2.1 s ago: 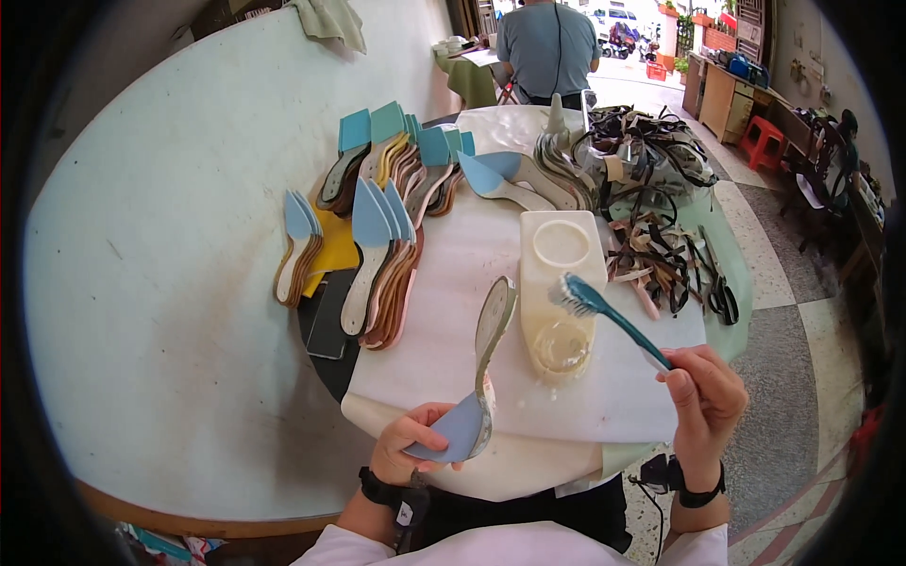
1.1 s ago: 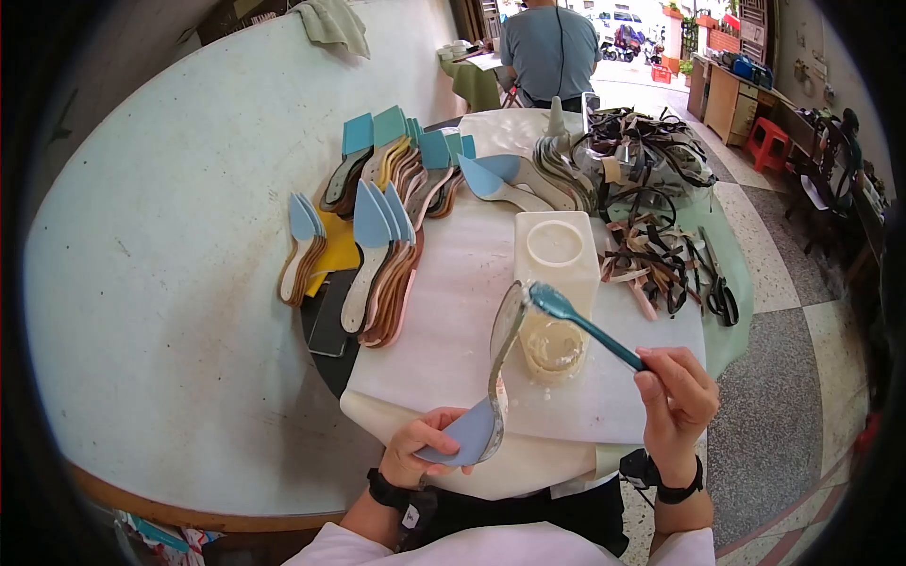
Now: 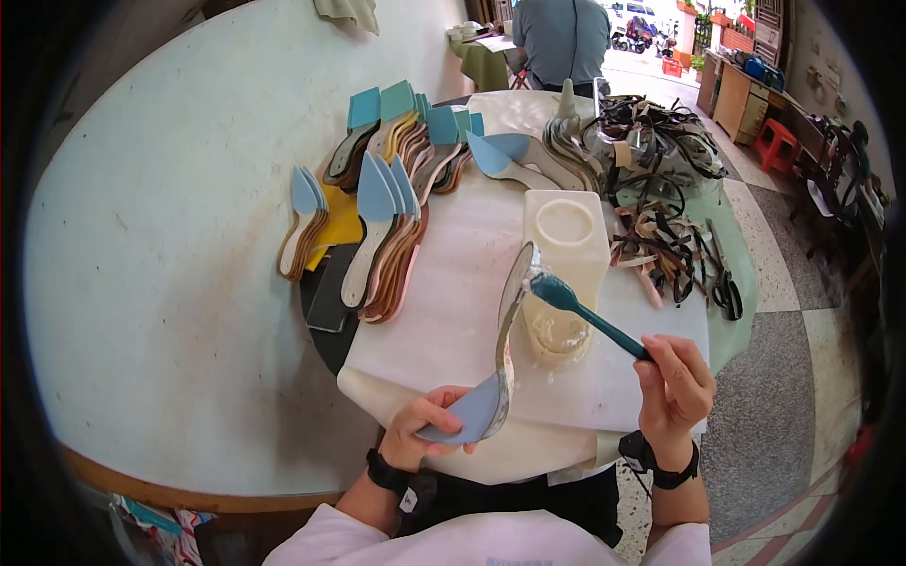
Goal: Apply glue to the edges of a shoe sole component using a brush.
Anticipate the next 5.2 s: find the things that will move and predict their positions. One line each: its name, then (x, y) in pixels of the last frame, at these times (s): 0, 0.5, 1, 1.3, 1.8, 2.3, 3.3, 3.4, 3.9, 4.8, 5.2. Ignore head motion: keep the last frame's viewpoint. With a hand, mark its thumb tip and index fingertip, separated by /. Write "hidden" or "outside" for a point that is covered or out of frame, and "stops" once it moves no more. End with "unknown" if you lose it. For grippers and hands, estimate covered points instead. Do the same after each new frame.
gray shoe insole with blue toe: (501, 348) (498, 337) (495, 330) (492, 326) (507, 331) (508, 333) (502, 325) stops
teal and white toothbrush: (607, 330) (600, 323) (596, 327) (571, 348) (580, 352) (599, 346) (590, 358) (586, 359) (564, 382) (577, 385) (576, 381)
left hand: (448, 425)/(487, 416) (447, 416)/(483, 405) (443, 409)/(474, 398) stops
right hand: (631, 363)/(645, 339) (625, 358)/(637, 331) (623, 356)/(634, 331) (608, 366)/(613, 344) (610, 373)/(619, 348) (621, 368)/(629, 345) (616, 380)/(619, 361) (612, 379)/(615, 359) (588, 388)/(584, 374) (593, 391)/(587, 386) (594, 384)/(586, 378)

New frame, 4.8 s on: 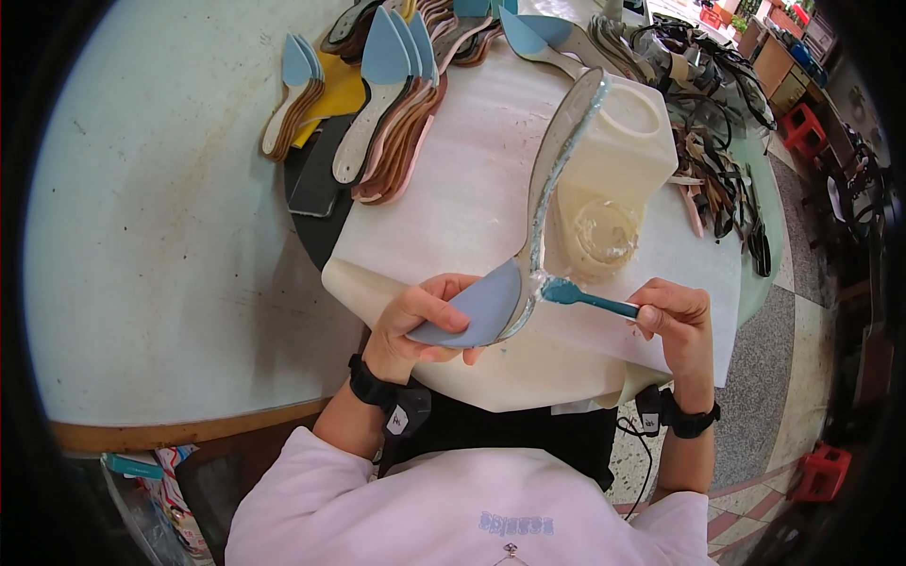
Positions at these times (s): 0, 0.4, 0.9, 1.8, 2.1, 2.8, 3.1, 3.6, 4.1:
gray shoe insole with blue toe: (537, 216) (536, 217) (533, 215) (529, 214) (533, 213) (498, 217) (459, 196) (502, 218) (547, 240)
teal and white toothbrush: (614, 306) (614, 301) (613, 309) (612, 318) (614, 320) (672, 269) (672, 266) (670, 267) (666, 260)
left hand: (452, 320)/(500, 309) (452, 320)/(500, 310) (451, 319)/(499, 309) (451, 319)/(498, 307) (455, 316)/(500, 306) (442, 310)/(482, 288) (425, 304)/(462, 282) (449, 315)/(487, 288) (490, 322)/(508, 285)
right hand: (634, 316)/(626, 310) (634, 308)/(625, 299) (634, 317)/(628, 308) (637, 325)/(632, 316) (638, 325)/(635, 317) (683, 286)/(679, 284) (687, 277)/(686, 273) (675, 297)/(691, 270) (683, 284)/(688, 269)

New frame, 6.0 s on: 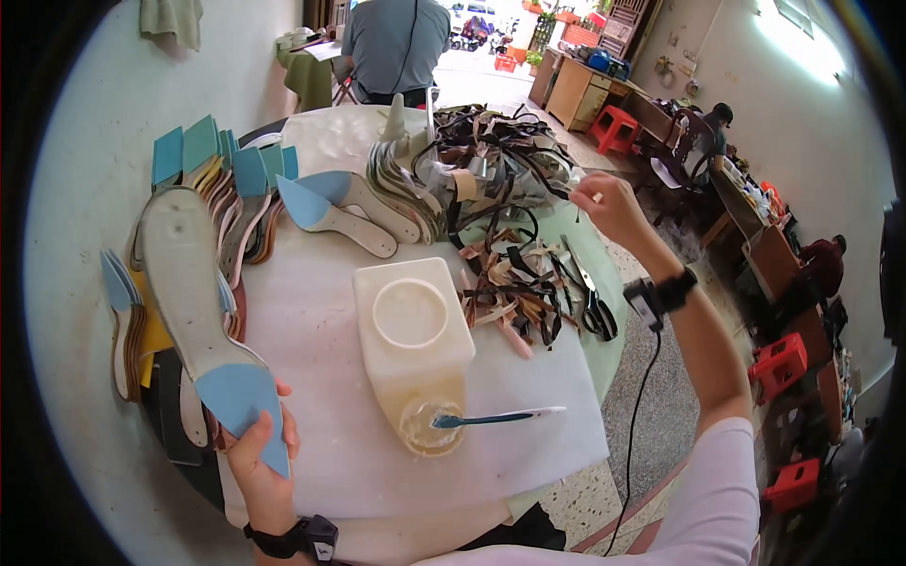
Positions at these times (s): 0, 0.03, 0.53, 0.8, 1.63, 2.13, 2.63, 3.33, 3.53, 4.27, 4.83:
gray shoe insole with blue toe: (202, 335) (207, 335) (227, 341) (225, 341) (230, 339) (232, 339) (229, 336) (228, 339) (232, 335) (206, 351) (218, 423)
long black edging strip: hidden hidden (519, 155) (544, 132) (558, 108) (597, 134) (627, 145) (597, 191) (614, 168) (690, 135) (660, 89)
left hand: (260, 411)/(259, 383) (261, 410)/(259, 381) (275, 413)/(278, 390) (274, 412)/(279, 392) (270, 410)/(280, 388) (274, 409)/(283, 390) (272, 407)/(284, 387) (274, 411)/(284, 387) (279, 407)/(289, 383) (275, 425)/(265, 385) (317, 508)/(302, 461)
right hand: (572, 204)/(576, 202) (569, 192)/(574, 192) (516, 164)/(528, 159) (543, 133)/(550, 133) (549, 106)/(558, 112) (581, 111)/(573, 112) (622, 143)/(622, 150) (595, 190)/(584, 197) (610, 164)/(596, 168) (689, 156)/(666, 128) (659, 98)/(649, 73)

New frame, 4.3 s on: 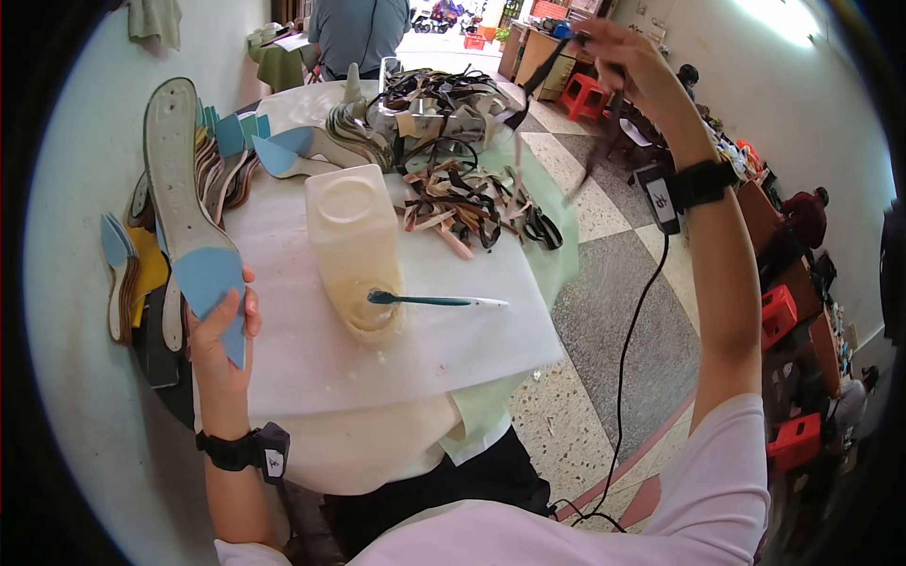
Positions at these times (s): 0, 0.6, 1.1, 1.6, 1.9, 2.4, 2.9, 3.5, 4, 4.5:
gray shoe insole with blue toe: (188, 226) (185, 252) (228, 269) (330, 312) (419, 332) (452, 343) (545, 339) (489, 322) (480, 320) (494, 322)
long black edging strip: (585, 40) (564, 15) (623, 101) (728, 242) (707, 305) (680, 349) (578, 434) (550, 442) (538, 428) (529, 425)
left hand: (233, 289)/(231, 265) (247, 340)/(246, 308) (289, 366)/(295, 331) (434, 423)/(436, 380) (497, 437)/(490, 395) (514, 456)/(506, 414) (541, 441)/(540, 402) (513, 417)/(509, 388) (507, 422)/(502, 387) (506, 422)/(497, 385)
right hand: (585, 55)/(563, 39) (564, 22)/(554, 6) (617, 82)/(603, 79) (744, 283)/(729, 238) (716, 354)/(722, 296) (687, 362)/(700, 320) (639, 415)/(647, 401) (559, 446)/(564, 439) (545, 430)/(536, 412) (528, 431)/(529, 426)

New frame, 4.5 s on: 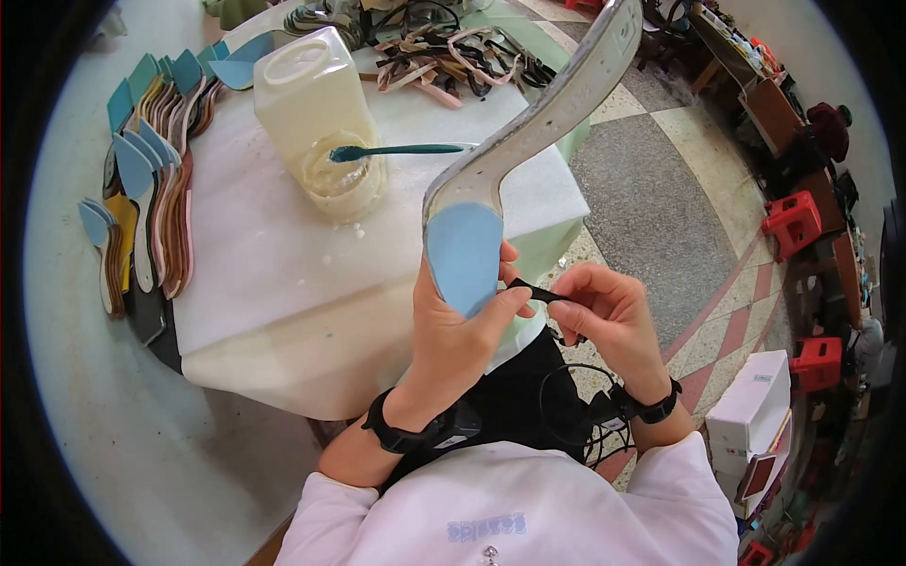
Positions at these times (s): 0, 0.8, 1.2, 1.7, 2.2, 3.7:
gray shoe insole with blue toe: (490, 161) (545, 215) (570, 246) (550, 228) (485, 210) (467, 326)
long black edging strip: (555, 299) (642, 325) (651, 315) (653, 295) (686, 309) (541, 317)
left hand: (524, 296)/(506, 246) (508, 268)/(499, 221) (522, 289)/(526, 234) (521, 273)/(522, 235) (425, 258)/(427, 206) (409, 351)/(416, 326)
right hand: (554, 308)/(555, 302) (616, 313)/(621, 305) (632, 292)/(632, 286) (615, 260)/(622, 258) (697, 259)/(697, 251) (500, 303)/(502, 304)

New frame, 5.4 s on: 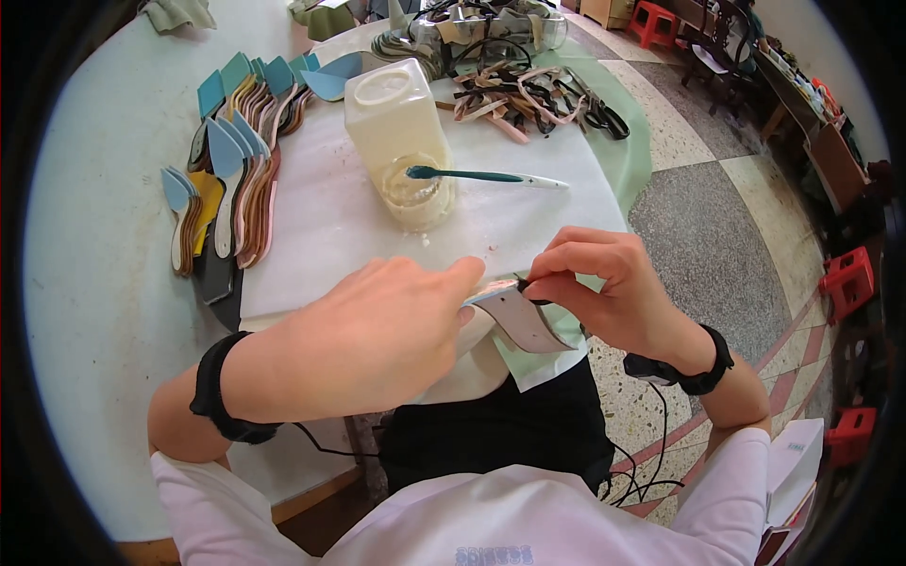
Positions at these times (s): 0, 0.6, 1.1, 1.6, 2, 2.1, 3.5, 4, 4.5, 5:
gray shoe insole with blue toe: (510, 308) (530, 307) (526, 306) (514, 312) (491, 314) (486, 308) (475, 280) (506, 288) (515, 338) (520, 347)
long black edging strip: (539, 294) (570, 285) (546, 291) (553, 303) (563, 290) (564, 288) (534, 276) (557, 274) (542, 310) (522, 318)
left hand: (451, 326)/(461, 287) (481, 323)/(481, 280) (474, 313)/(509, 273) (442, 337)/(481, 285) (421, 336)/(457, 286) (421, 332)/(452, 279) (422, 312)/(453, 254) (464, 320)/(487, 267) (516, 312)/(522, 298) (515, 331)/(531, 314)
right hand: (539, 292)/(537, 280) (550, 290)/(538, 274) (546, 289)/(532, 273) (558, 304)/(551, 297) (547, 290)/(551, 290) (545, 287)/(554, 288) (564, 281)/(563, 273) (597, 283)/(602, 273) (579, 311)/(594, 306) (559, 317)/(575, 307)

